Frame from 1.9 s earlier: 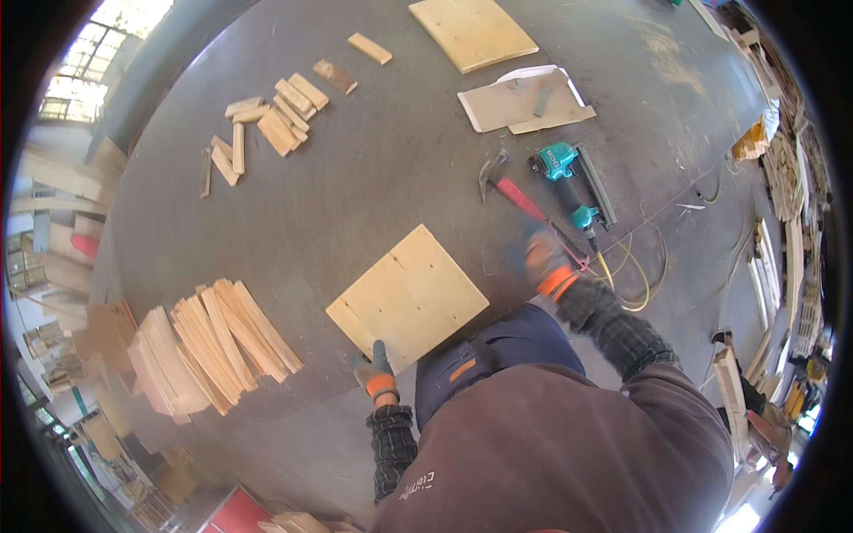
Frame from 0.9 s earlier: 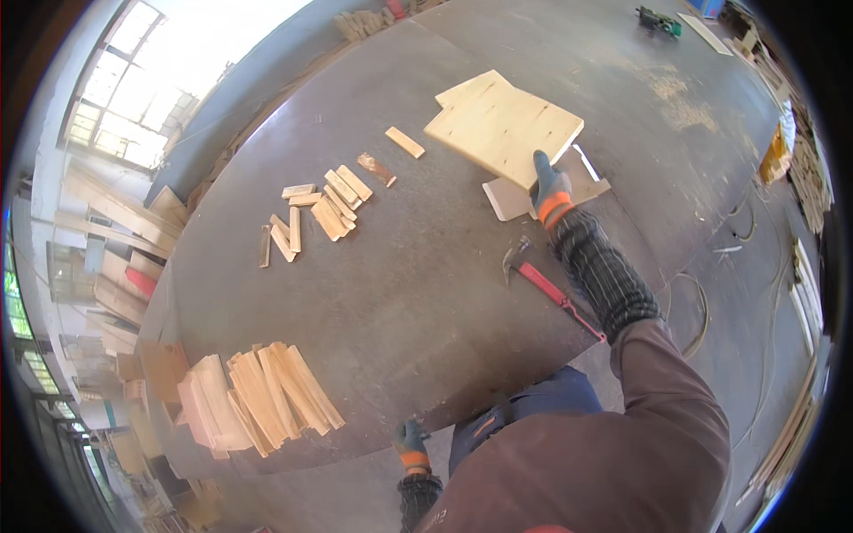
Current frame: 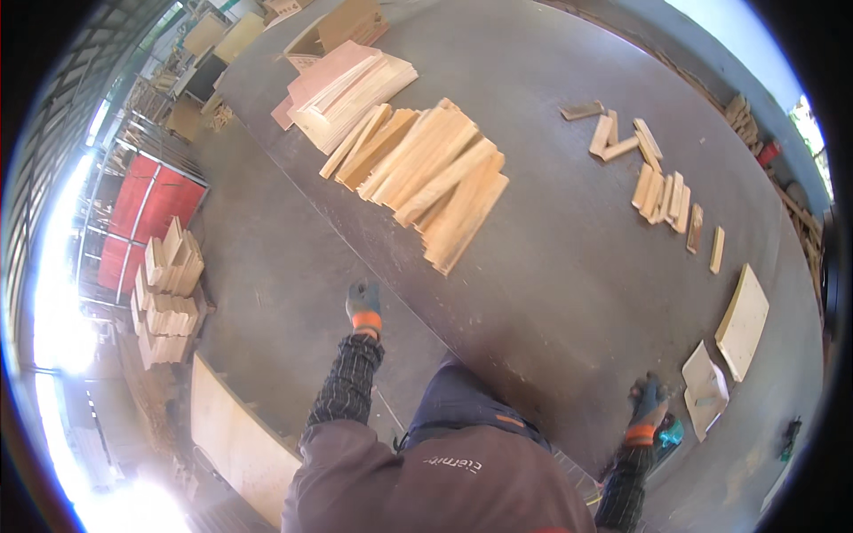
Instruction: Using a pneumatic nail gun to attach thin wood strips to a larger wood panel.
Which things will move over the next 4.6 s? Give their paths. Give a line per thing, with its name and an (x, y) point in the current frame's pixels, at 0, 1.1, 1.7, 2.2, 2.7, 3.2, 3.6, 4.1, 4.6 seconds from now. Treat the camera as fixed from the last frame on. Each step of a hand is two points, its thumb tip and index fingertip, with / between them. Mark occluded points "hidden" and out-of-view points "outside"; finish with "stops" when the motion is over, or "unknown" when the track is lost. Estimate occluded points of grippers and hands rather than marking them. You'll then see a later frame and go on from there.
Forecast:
stack of thin plywood sheets: (331, 76) (331, 76) (346, 71) (372, 100) (566, 315) (568, 224) (562, 212) (563, 223) (557, 225)
knotty plywood panel: hidden hidden hidden hidden hidden hidden (576, 220) (574, 239) (621, 306)
left hand: (376, 285)/(373, 285) (309, 119)/(319, 127) (317, 98)/(325, 101) (333, 181)/(348, 168) (481, 379)/(490, 365) (546, 299)/(546, 263) (531, 275)/(534, 256) (526, 272)/(532, 257) (519, 253)/(526, 246)
right hand: (653, 377)/(652, 372) (551, 331)/(555, 329) (515, 380)/(517, 382) (486, 300)/(504, 286) (562, 335)/(561, 327) (549, 241)/(567, 250) (536, 231)/(564, 238) (568, 272)/(579, 287) (626, 342)/(625, 345)

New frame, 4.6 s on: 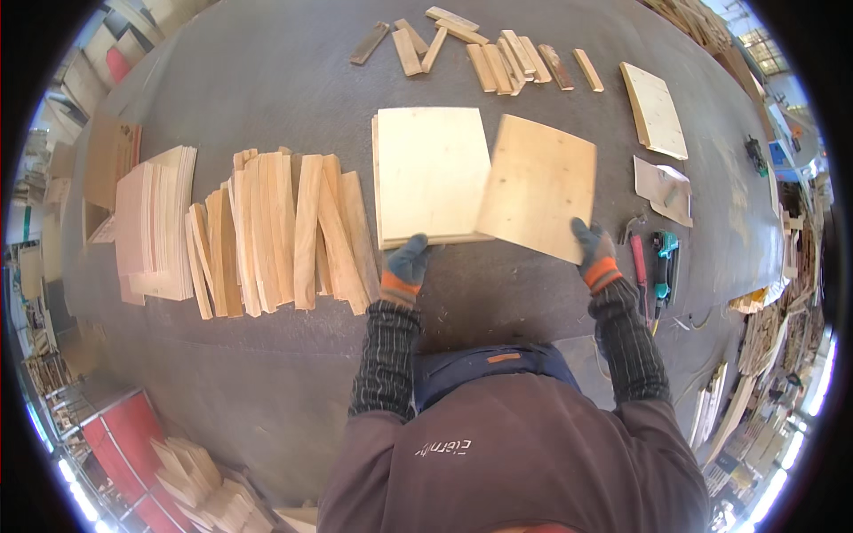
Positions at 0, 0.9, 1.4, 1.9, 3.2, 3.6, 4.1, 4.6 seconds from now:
stack of thin plywood sheets: (429, 176) (417, 144) stops
knotty plywood panel: (538, 187) (545, 231) (572, 221) (557, 220) (547, 207) stops
long wood strip: (307, 231) (294, 221) (503, 262) (537, 272) (556, 253) hidden hidden hidden
left hand: (422, 235)/(420, 220) (306, 261)/(285, 251) (466, 291)/(461, 268) (491, 296)/(477, 269) (500, 261)/(493, 245) (502, 257)/(492, 238) (501, 259)/(501, 249) (503, 262)/(503, 253)
right hand: (575, 218)/(573, 217) (563, 277)/(556, 279) (586, 265)/(581, 265) (592, 274)/(598, 264) (602, 243)/(606, 225) (602, 252)/(600, 237) (603, 253)/(599, 244) (604, 252)/(599, 247)

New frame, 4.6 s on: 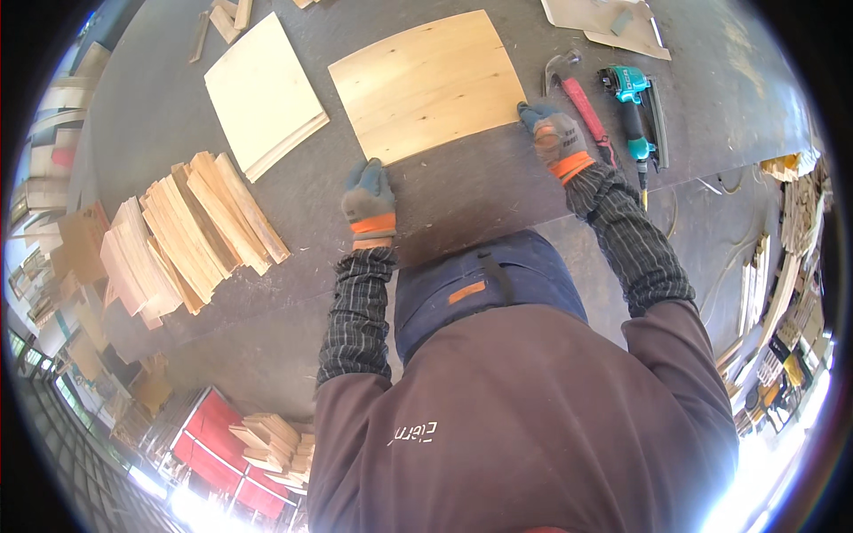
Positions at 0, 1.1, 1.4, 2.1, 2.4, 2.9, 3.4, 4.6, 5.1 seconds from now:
teal pneumatic nail gun: (636, 112) (636, 112) (636, 112) (636, 112) (636, 112) (636, 112) (634, 104) (566, 133) (595, 166)
left hand: (385, 170)/(381, 160) (383, 179)/(380, 170) (396, 172)/(383, 164) (500, 127)/(495, 111) (504, 125)/(501, 110) (510, 125)/(506, 110) (503, 127)/(500, 113) (504, 124)/(501, 111) (483, 143)/(475, 114)
right hand: (528, 115)/(525, 110) (527, 112)/(526, 108) (527, 106)/(532, 116) (518, 113)/(521, 124) (535, 121)/(523, 109) (538, 119)/(528, 108) (619, 109)/(644, 87) (563, 148)/(557, 139) (587, 177)/(580, 162)

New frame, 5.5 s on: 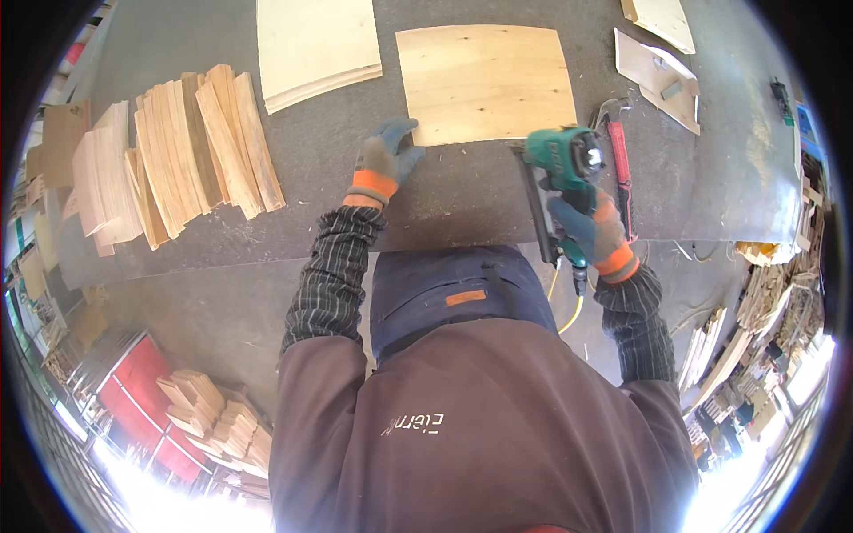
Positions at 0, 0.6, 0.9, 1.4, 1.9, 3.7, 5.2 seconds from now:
teal pneumatic nail gun: (560, 189) (475, 162) (500, 159) (561, 165) (598, 176) hidden (656, 174)
knotty plywood panel: (485, 84) (491, 81) (488, 82) (485, 84) (487, 84) (499, 126) (525, 134)
short wood strip: hidden hidden hidden hidden hidden outside (462, 141)
left hand: (421, 149)/(416, 124) (428, 149)/(423, 128) (427, 149)/(421, 129) (424, 152)/(418, 132) (420, 153)/(415, 133) (437, 168)/(425, 160) (461, 132)/(484, 136)
right hand: (562, 206)/(552, 189) (472, 181)/(472, 174) (496, 176)/(495, 172) (554, 179)/(551, 174) (587, 184)/(585, 177) outside (508, 192)/(502, 155)

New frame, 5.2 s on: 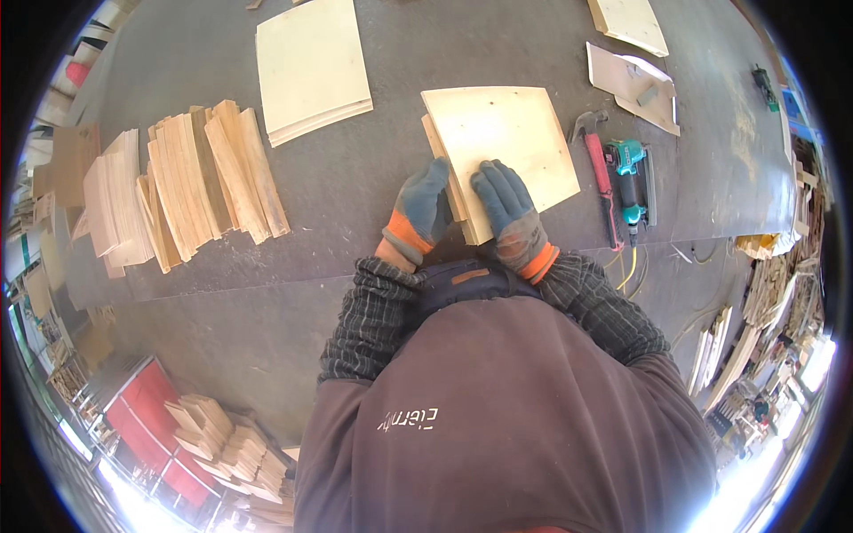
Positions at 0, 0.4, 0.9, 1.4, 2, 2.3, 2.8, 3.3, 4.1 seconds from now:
teal pneumatic nail gun: (630, 180) (630, 180) (630, 180) (630, 180) (630, 180) (630, 180) (648, 175) (473, 153) (463, 154)
knotty plywood panel: (501, 155) (499, 157) (498, 154) (498, 154) (500, 151) (495, 153) (499, 161) (489, 163) (486, 142)
short wood strip: (444, 167) (439, 163) (437, 159) (434, 157) (434, 158) (425, 160) (425, 162) hidden hidden
left hand: (442, 158)/(465, 159) (440, 163)/(465, 157) (438, 162)/(464, 159) (435, 162)/(461, 158) (453, 166)/(464, 162) (450, 168)/(451, 163) (447, 170)/(449, 163) (442, 174)/(446, 166) (438, 162)/(426, 152)
right hand: (489, 210)/(480, 176) (487, 213)/(477, 179) (486, 213)/(475, 179) (484, 212)/(473, 179) (481, 213)/(468, 178) (569, 191)/(591, 158) (637, 190)/(644, 181) (483, 172)/(485, 175) (475, 164)/(480, 169)

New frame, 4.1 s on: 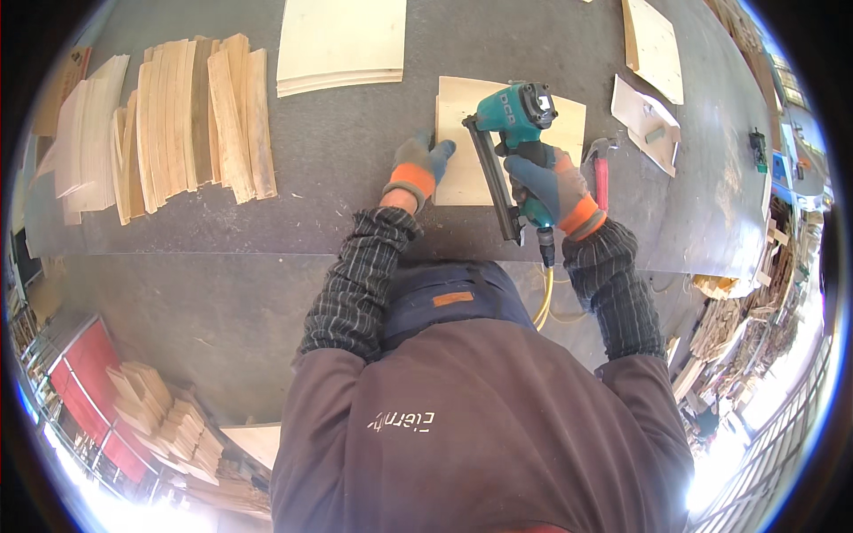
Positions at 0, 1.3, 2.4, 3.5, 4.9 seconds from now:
teal pneumatic nail gun: (512, 149) (509, 185) (695, 227) (700, 250) (707, 240)
strip of metal staples: (656, 135) (656, 135) (656, 135) (651, 114) (688, 202)
left hand: (456, 150)/(442, 138) (451, 207)/(431, 168) (634, 251)/(637, 213) (648, 123)/(637, 118) (682, 222)/(660, 219)
right hand: (512, 161)/(512, 168) (518, 204)/(509, 196) (677, 227)/(668, 218) (690, 257)/(683, 235) (690, 243)/(684, 219)

